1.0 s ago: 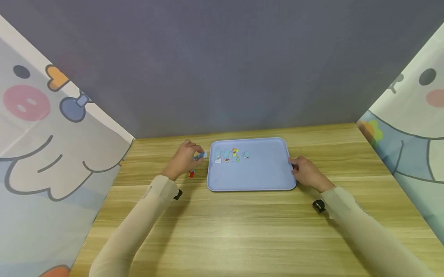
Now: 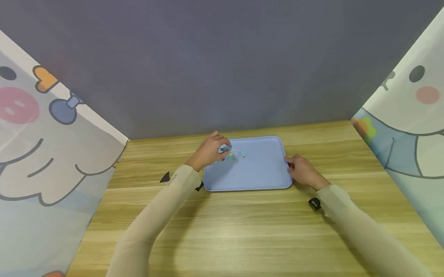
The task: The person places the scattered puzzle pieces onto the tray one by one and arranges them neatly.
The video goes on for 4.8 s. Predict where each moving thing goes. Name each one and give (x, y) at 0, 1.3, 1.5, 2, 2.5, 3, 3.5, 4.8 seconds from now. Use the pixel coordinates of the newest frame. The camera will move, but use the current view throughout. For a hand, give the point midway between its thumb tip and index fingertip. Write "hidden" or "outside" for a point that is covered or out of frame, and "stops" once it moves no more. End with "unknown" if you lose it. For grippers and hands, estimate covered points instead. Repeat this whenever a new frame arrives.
blue patterned puzzle piece: (225, 148) (259, 154) (259, 152) (257, 152) stops
left hand: (230, 151) (260, 156) (261, 154) (259, 155) (258, 153) (245, 153) (222, 155) (180, 173)

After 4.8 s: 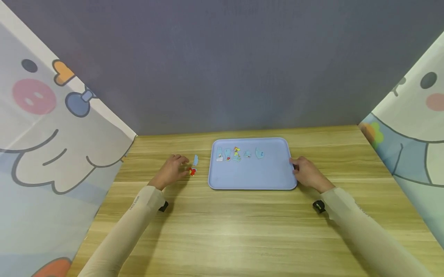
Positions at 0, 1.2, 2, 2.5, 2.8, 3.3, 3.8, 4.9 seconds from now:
red and blue puzzle piece: (193, 172) (193, 171) (201, 162) (218, 157) (229, 154) (246, 150) (260, 154) (271, 152)
left hand: (186, 170) (190, 175) (201, 166) (217, 161) (230, 156) (247, 154) (262, 157) (273, 155)

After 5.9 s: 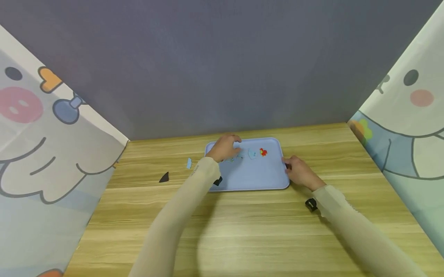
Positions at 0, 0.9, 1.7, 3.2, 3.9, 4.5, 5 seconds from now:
left hand: (241, 146) (206, 147) (189, 161) (189, 164) (190, 167) stops

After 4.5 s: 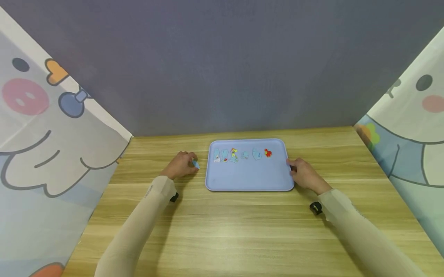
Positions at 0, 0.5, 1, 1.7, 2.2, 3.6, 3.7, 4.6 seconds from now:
narrow light blue puzzle piece: (196, 165) (197, 164) (198, 161) (218, 170) stops
left hand: (195, 167) (196, 166) (196, 163) (216, 174) (220, 180) (172, 171) (170, 173) (175, 173)

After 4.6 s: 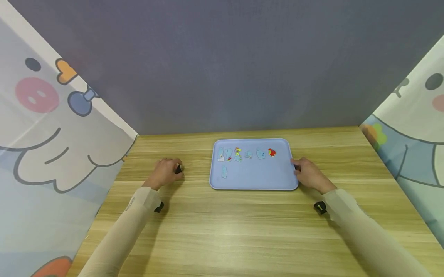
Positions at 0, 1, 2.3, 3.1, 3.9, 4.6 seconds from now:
triangular blue puzzle piece with black back: (178, 169) (183, 169) (184, 171) (185, 171) (199, 166) (223, 167)
left hand: (179, 171) (180, 171) (180, 172) (180, 171) (194, 169) (218, 170)

